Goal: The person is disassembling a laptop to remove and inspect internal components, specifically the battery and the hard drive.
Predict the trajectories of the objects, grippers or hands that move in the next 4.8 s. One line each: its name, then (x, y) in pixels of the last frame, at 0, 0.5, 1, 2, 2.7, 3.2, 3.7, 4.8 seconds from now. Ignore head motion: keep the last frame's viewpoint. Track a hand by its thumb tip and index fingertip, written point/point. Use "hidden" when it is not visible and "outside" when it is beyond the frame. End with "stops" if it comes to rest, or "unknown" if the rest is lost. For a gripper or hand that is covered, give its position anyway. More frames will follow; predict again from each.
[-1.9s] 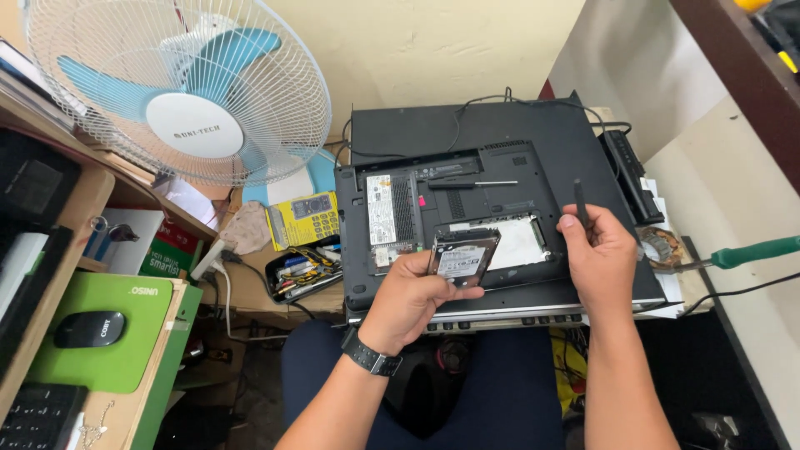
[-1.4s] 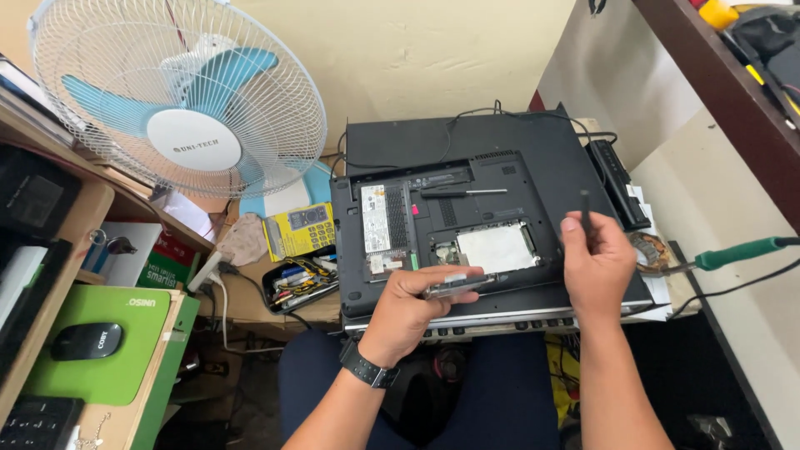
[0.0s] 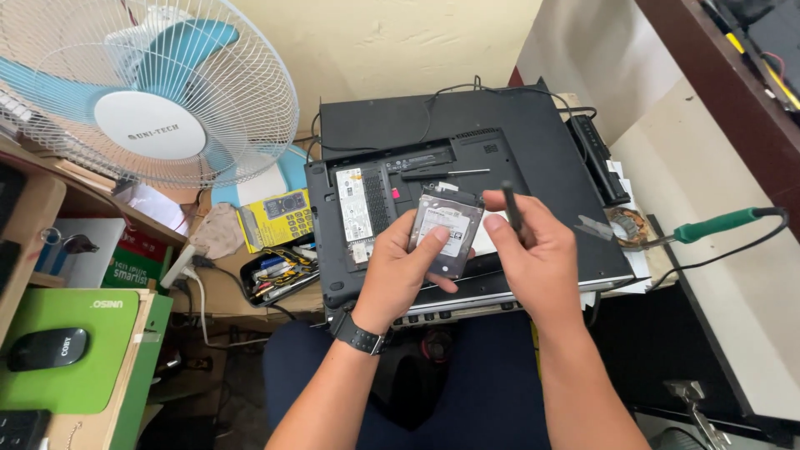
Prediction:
laptop hard drive: (446, 233) (450, 234) (452, 252) (457, 260) (452, 254) (441, 237) (425, 221) (433, 215)
black-handled screwdriver: (512, 212) (511, 208) (527, 235) (531, 250) (524, 249) (551, 229) (576, 199) (540, 201)
left hand: (446, 226)/(453, 218) (449, 234)/(453, 226) (470, 265)/(462, 238) (468, 268)/(459, 245) (462, 266)/(459, 239) (456, 252)/(451, 229) (430, 238)/(430, 223) (431, 234)/(438, 232)
right hand: (492, 215)/(488, 195) (488, 214)/(490, 193) (493, 238)/(498, 231) (495, 257)/(504, 252) (489, 255)/(496, 246) (522, 239)/(522, 219) (575, 213)/(578, 187) (552, 216)/(542, 207)

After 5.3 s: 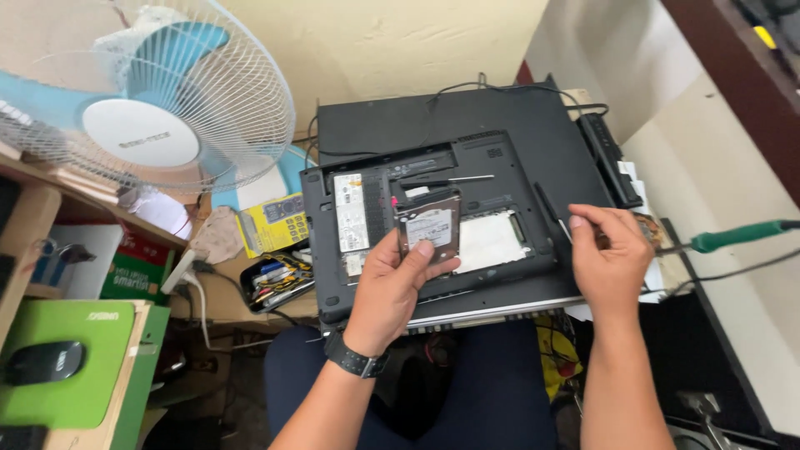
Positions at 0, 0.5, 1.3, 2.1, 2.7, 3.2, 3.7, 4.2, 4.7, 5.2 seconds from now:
laptop hard drive: (429, 226) (454, 262) (477, 318) (401, 344) (403, 356) (357, 387) (267, 397) (271, 360) (277, 359) (279, 358)
left hand: (428, 244)/(436, 230) (456, 270)/(457, 248) (469, 320)/(479, 298) (388, 352)/(367, 335) (398, 368)/(369, 360) (361, 395)/(347, 370) (261, 418)/(265, 398) (249, 312)/(253, 301) (286, 283)/(282, 262) (276, 277)/(278, 269)
right hand: (579, 217)/(572, 207) (503, 261)/(508, 237) (498, 310)/(498, 293) (460, 344)/(439, 322) (446, 333)/(442, 323) (379, 352)/(375, 352) (282, 408)/(279, 400) (277, 378)/(289, 388) (281, 371)/(284, 374) (284, 372)/(287, 372)

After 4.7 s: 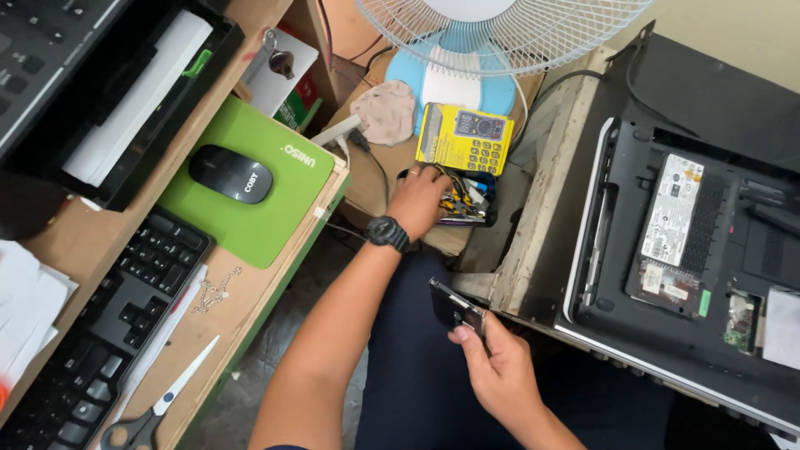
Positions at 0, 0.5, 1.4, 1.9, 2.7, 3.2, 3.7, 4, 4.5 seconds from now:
laptop hard drive: (456, 311) (457, 311) (455, 309) (457, 311) (454, 269) (451, 279) (478, 287) (647, 246) (648, 245)
left hand: (440, 210)/(449, 187) (438, 200)/(445, 193) (481, 229)/(474, 211) (477, 235)/(471, 212) (481, 237)/(472, 216) (472, 199)/(471, 202) (472, 197)/(481, 195) (472, 197)/(478, 204) (469, 204)/(472, 202)
right hand: (462, 330)/(454, 329) (463, 331)/(456, 328) (462, 327)/(455, 327) (462, 328)/(453, 318) (457, 284)/(445, 262) (454, 294)/(441, 277) (488, 305)/(487, 276) (658, 267)/(690, 218) (661, 260)/(683, 215)

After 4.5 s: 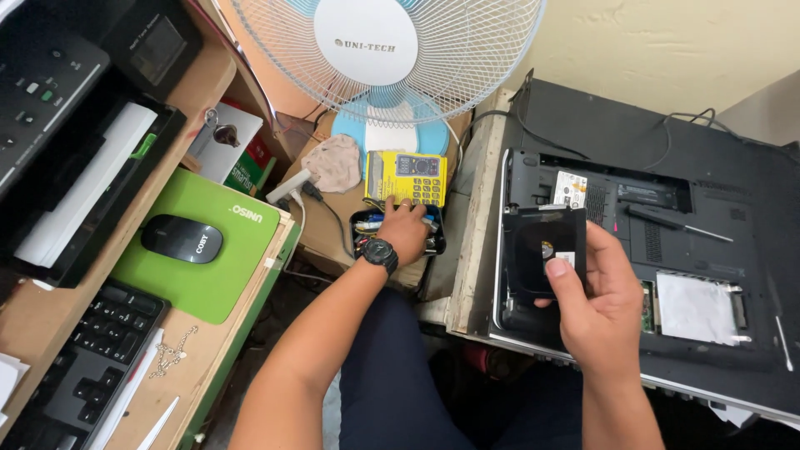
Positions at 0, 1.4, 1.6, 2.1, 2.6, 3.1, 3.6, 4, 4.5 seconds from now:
laptop hard drive: (545, 251) (548, 259) (551, 263) (555, 270) (553, 329) outside outside outside outside
small yellow brush: hidden (408, 225) (404, 264) (383, 270) (424, 389) outside outside outside outside
left hand: (420, 237)/(423, 235) (403, 194)/(402, 190) (406, 212)/(395, 196) (375, 220)/(385, 212) (424, 343)/(441, 302) (519, 444)/(541, 445) outside outside outside
right hand: (555, 262)/(567, 223) (561, 269)/(572, 234) (566, 274)/(575, 238) (569, 281)/(579, 246) (561, 347)/(580, 311) outside/(564, 439) outside outside outside

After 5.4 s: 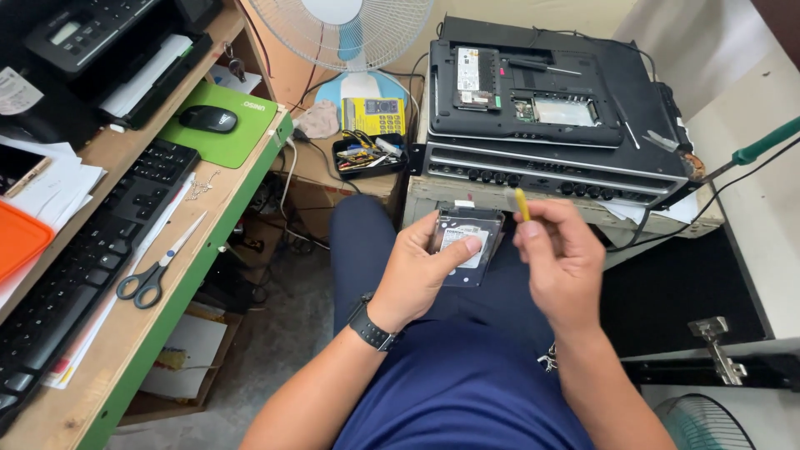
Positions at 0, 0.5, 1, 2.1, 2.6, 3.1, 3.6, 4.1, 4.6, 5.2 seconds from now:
laptop hard drive: (464, 246) (468, 255) (472, 256) (474, 255) (472, 254) (472, 254) (448, 237) (346, 202) (262, 219) (247, 221)
small yellow brush: (522, 209) (524, 229) (506, 229) (526, 219) (515, 214) (508, 213) (467, 194) (356, 171) (285, 159) (251, 176)
left hand: (484, 238)/(478, 224) (489, 248)/(487, 243) (483, 249)/(483, 243) (488, 248)/(485, 247) (488, 247)/(486, 243) (489, 246)/(486, 241) (457, 231)/(454, 229) (355, 194)/(355, 196) (265, 205)/(276, 198) (253, 213)/(256, 215)
right hand: (530, 219)/(523, 209) (530, 228)/(529, 220) (523, 225)/(515, 225) (542, 221)/(534, 222) (534, 216)/(524, 218) (529, 215)/(522, 219) (485, 192)/(473, 194) (374, 171)/(364, 164) (300, 161)/(282, 156) (269, 174)/(256, 170)

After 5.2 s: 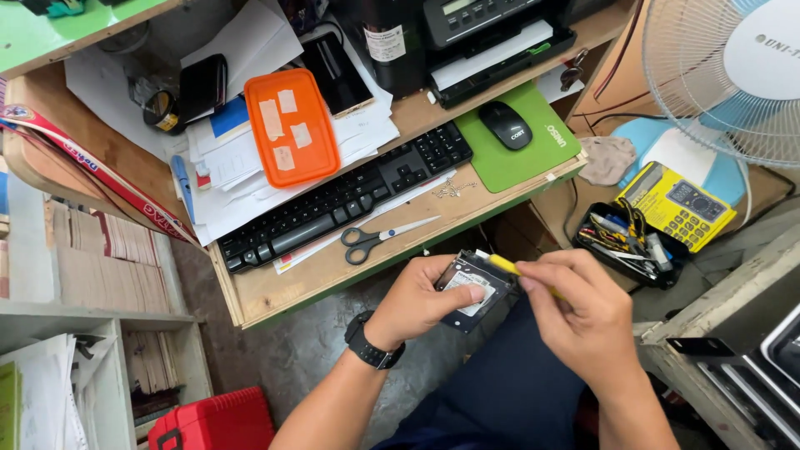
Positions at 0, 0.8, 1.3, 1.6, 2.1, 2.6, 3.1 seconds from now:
laptop hard drive: (471, 290) (517, 320) (506, 314) (501, 311) (504, 304) (512, 301) (512, 308)
small yellow brush: (510, 267) (560, 296) (543, 294) (537, 294) (543, 288) (588, 309) (558, 310)
left hand: (483, 291)/(483, 288) (528, 322)/(518, 324) (522, 316)/(517, 314) (515, 310)/(510, 310) (516, 305)/(514, 303) (522, 318)/(530, 301) (523, 317)/(522, 315)
right hand: (528, 277)/(520, 268) (579, 311)/(575, 302) (567, 308)/(560, 301) (563, 309)/(558, 302) (572, 301)/(564, 296) (596, 314)/(594, 303) (579, 323)/(577, 312)

